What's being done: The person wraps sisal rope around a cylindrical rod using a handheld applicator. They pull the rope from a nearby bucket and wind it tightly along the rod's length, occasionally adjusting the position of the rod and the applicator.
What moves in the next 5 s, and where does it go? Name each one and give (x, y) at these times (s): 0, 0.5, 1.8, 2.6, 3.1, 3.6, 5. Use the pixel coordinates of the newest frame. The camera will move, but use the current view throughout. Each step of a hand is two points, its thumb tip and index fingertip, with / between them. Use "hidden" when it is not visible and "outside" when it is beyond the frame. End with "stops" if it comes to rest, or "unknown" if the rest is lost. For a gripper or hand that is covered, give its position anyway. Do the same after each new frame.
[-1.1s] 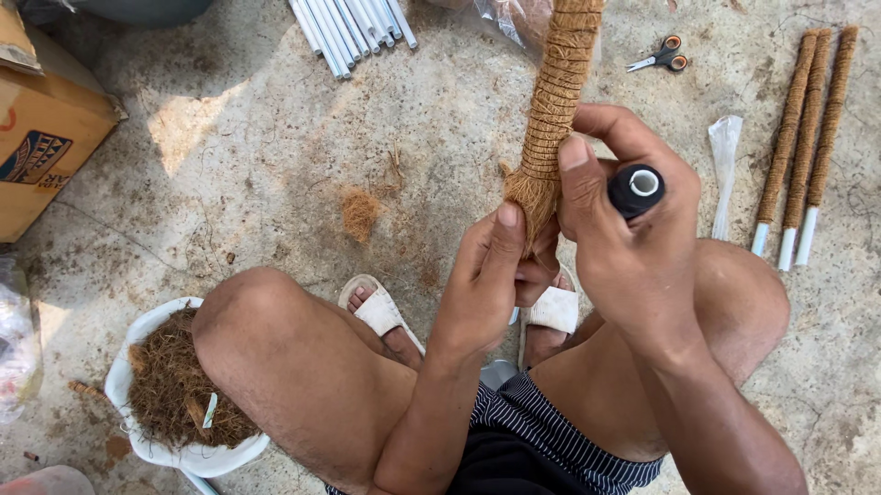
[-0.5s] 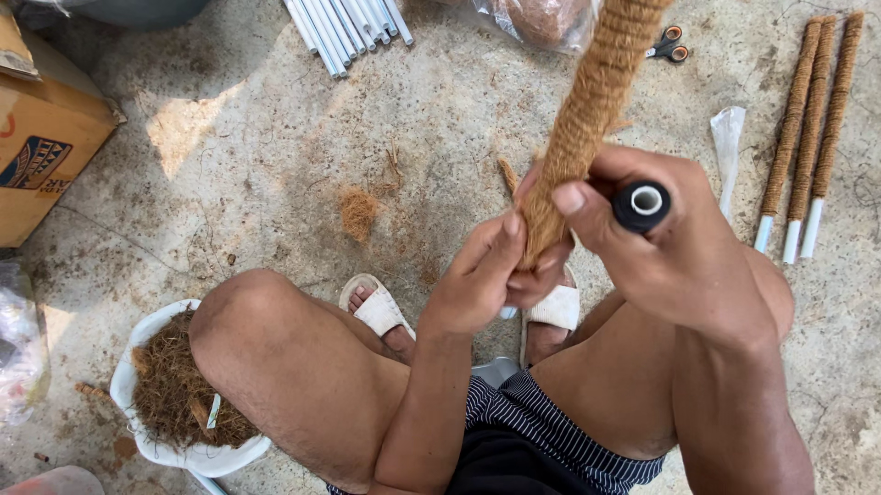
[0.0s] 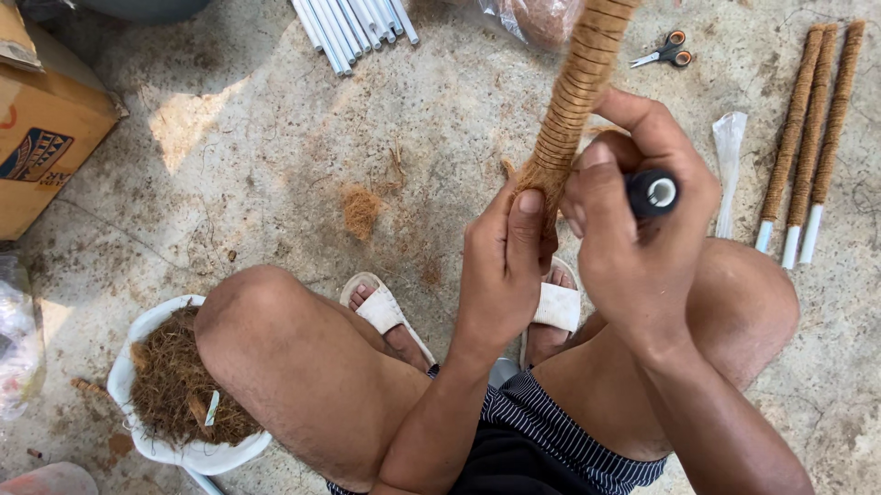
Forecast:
coir-wrapped pole: (564, 124) (557, 132) (565, 134) (586, 129) (576, 132) (581, 145) (570, 123)
black thread spool: (652, 194) (642, 191) (640, 183) (647, 173) (661, 182) (644, 201) (645, 159)
left hand: (528, 188)/(558, 186) (502, 201)/(542, 247) (507, 204)/(548, 254) (544, 209)/(567, 210) (519, 202)/(555, 251) (512, 225)/(533, 278) (523, 189)/(563, 229)
right hand: (591, 141)/(585, 94) (562, 166)/(537, 126) (562, 162)/(537, 131) (581, 143)/(585, 172) (587, 146)/(560, 96) (567, 208)/(546, 173) (570, 134)/(554, 108)

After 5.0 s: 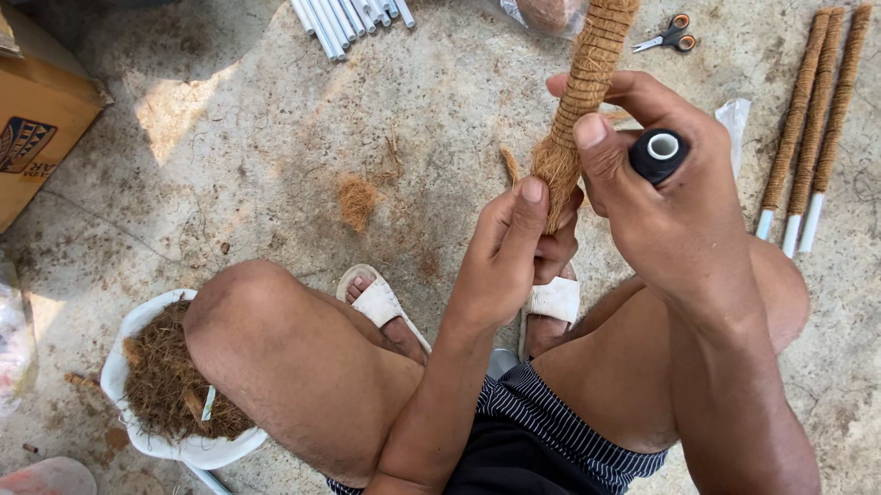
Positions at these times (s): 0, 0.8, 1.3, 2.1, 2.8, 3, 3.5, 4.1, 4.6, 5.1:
coir-wrapped pole: (577, 113) (553, 108) (543, 114) (550, 120) (534, 108) (540, 116) (557, 115) (546, 110) (556, 126) (560, 113)
black thread spool: (658, 153) (624, 162) (633, 157) (614, 186) (612, 170) (627, 167) (618, 171) (622, 178) (639, 174) (615, 173)
left hand: (525, 184)/(566, 225) (533, 173)/(559, 185) (519, 178)/(554, 206) (484, 188)/(542, 216) (505, 176)/(542, 204) (499, 177)/(538, 225) (500, 181)/(552, 203) (522, 167)/(549, 187) (503, 192)/(544, 233) (505, 197)/(548, 168)
right hand: (578, 126)/(559, 97) (561, 119)/(550, 135) (560, 118)/(555, 90) (537, 181)/(574, 214) (561, 116)/(561, 68) (552, 124)/(543, 85) (537, 146)/(537, 164) (562, 129)/(569, 87) (556, 158)/(528, 123) (545, 154)/(554, 188)

